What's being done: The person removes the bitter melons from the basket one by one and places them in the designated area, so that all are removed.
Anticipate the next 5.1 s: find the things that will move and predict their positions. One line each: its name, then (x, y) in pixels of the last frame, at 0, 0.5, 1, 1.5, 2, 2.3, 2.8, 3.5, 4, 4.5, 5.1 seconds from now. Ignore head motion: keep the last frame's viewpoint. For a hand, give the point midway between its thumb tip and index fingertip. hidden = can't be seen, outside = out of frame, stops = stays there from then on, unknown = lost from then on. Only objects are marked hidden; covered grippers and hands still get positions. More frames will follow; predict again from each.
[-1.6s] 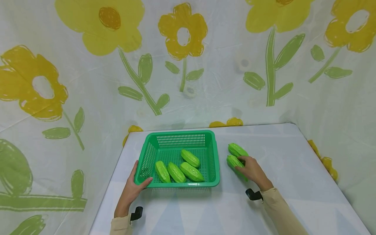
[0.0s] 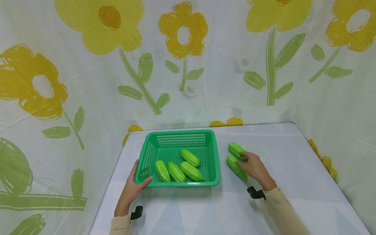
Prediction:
right hand: (236, 159) (233, 151) (223, 146) (205, 140) (194, 142) (190, 146) (190, 151) (190, 155) stops

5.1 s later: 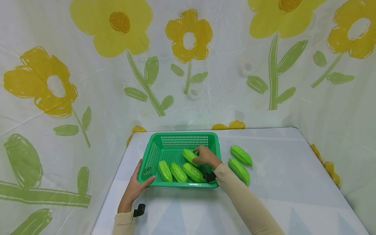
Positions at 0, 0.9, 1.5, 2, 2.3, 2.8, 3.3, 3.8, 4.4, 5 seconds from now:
green bitter melon: (192, 157) (194, 152) (201, 149) (209, 148) (216, 147) (232, 147) (249, 148) (255, 150) (258, 154) (259, 157)
right hand: (191, 158) (194, 154) (201, 150) (210, 148) (217, 147) (233, 147) (250, 149) (257, 152) (261, 156) (261, 159)

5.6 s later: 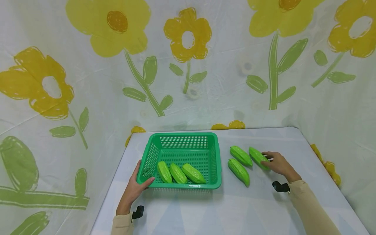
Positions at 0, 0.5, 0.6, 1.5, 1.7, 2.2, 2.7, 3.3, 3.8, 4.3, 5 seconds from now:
right hand: (261, 159) (262, 158) (262, 158) (248, 146) (244, 143) (230, 139) (213, 142) (198, 148) (193, 154) (191, 161) (187, 170)

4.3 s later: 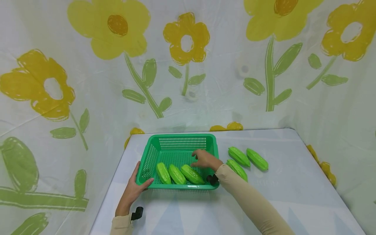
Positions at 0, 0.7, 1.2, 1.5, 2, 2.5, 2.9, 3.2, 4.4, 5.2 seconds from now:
green bitter melon: (192, 174) (192, 174) (192, 174) (192, 172) (192, 170) (192, 168) (192, 166) (193, 165) (198, 161) (202, 157)
right hand: (190, 162) (186, 170) (186, 171) (186, 169) (185, 167) (186, 165) (186, 164) (186, 163) (192, 158) (197, 154)

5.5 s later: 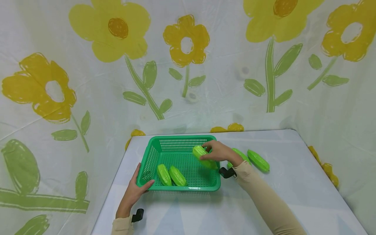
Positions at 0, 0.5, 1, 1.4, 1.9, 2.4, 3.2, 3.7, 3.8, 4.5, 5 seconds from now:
green bitter melon: (204, 157) (209, 157) (217, 156) (226, 157) (236, 157) (247, 161) (259, 169) (263, 174) (263, 175) (265, 178) (265, 180)
right hand: (199, 154) (205, 153) (213, 153) (222, 153) (231, 153) (243, 157) (256, 165) (260, 169) (261, 170) (262, 173) (263, 175)

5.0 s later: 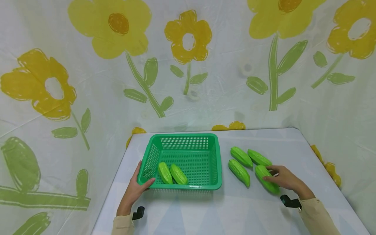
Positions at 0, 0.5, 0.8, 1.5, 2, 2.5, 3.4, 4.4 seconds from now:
right hand: (264, 174) (265, 175) (265, 175) (265, 175) (266, 175) (263, 165) (236, 148) (200, 146)

